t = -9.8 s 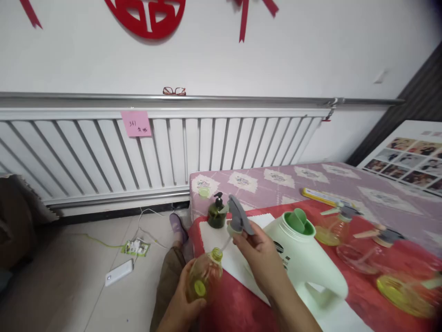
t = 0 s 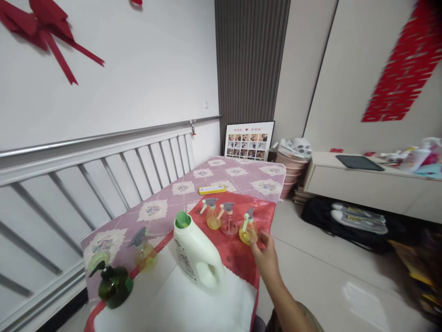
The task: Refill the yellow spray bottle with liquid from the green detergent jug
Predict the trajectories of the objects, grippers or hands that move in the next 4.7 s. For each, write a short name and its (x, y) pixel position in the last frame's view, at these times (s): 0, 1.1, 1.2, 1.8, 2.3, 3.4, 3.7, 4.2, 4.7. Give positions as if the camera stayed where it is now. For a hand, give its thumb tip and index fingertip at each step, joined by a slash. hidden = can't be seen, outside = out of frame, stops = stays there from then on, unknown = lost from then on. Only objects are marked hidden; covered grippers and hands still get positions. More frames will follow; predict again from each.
yellow ribbed spray bottle: (247, 233) (259, 263) (244, 292) outside outside outside outside outside outside
grey and green trigger spray head: (249, 217) (283, 244) (271, 263) (154, 319) (147, 330) (146, 325) (146, 328) (150, 320) (153, 262)
right hand: (250, 238)/(257, 231) (253, 263)/(259, 248) (236, 311)/(238, 286) outside/(148, 304) outside/(146, 314) outside/(140, 317) outside/(144, 313) outside/(138, 310) (137, 280)/(136, 269)

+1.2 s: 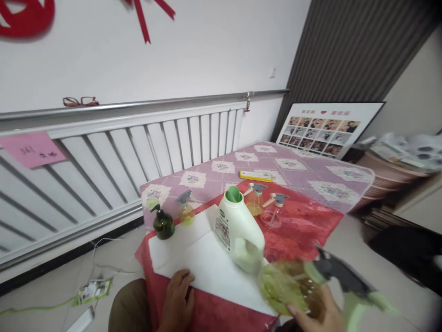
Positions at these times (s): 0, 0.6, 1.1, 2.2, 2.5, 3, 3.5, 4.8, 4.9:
yellow ribbed spray bottle: (290, 289) (190, 275) (186, 279) (185, 278) (190, 277) (192, 277) (194, 276) (194, 278) (194, 280)
grey and green trigger spray head: (347, 281) (197, 265) (194, 270) (194, 266) (193, 268) (198, 264) (212, 223) (170, 250) (170, 250)
left hand: (188, 290)/(193, 278) (192, 289)/(180, 265) (194, 288)/(181, 264) (194, 287)/(182, 264) (192, 285)/(182, 264) (195, 290)/(181, 264) (195, 294)/(182, 264) (193, 294)/(182, 267) (193, 295)/(183, 268)
right hand: (276, 299)/(283, 280) (189, 290)/(190, 252) (187, 277)/(191, 258) (184, 270)/(187, 258) (182, 274)/(189, 257) (188, 272)/(186, 253) (192, 232)/(190, 223) (245, 247)/(251, 234) (258, 247)/(267, 236)

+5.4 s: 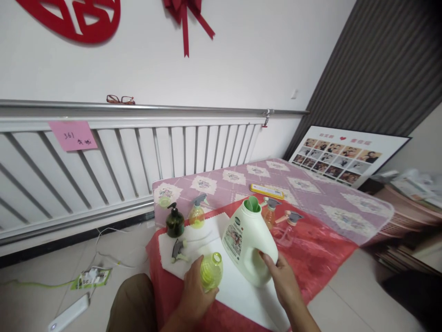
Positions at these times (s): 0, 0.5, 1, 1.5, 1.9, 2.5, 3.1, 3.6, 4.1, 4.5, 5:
yellow ribbed spray bottle: (211, 271) (211, 271) (211, 271) (207, 269) (188, 242) (204, 220) (210, 216) (213, 214) (213, 212) stops
light green detergent jug: (249, 243) (265, 247) (272, 280) (253, 264) (242, 260) stops
left hand: (209, 288)/(201, 258) (211, 286)/(200, 257) (211, 286)/(201, 257) (207, 283)/(195, 256) (191, 256)/(178, 231) (197, 233)/(200, 204) (199, 223)/(208, 198) (198, 218)/(212, 196) (197, 216)/(213, 195) (196, 212)/(216, 193) (195, 211)/(215, 193)
right hand: (263, 252)/(262, 247) (277, 246)/(278, 246) (297, 281)/(285, 266) (269, 270)/(267, 259) (250, 274)/(250, 270) (253, 284)/(250, 278) (253, 287)/(249, 277) stops

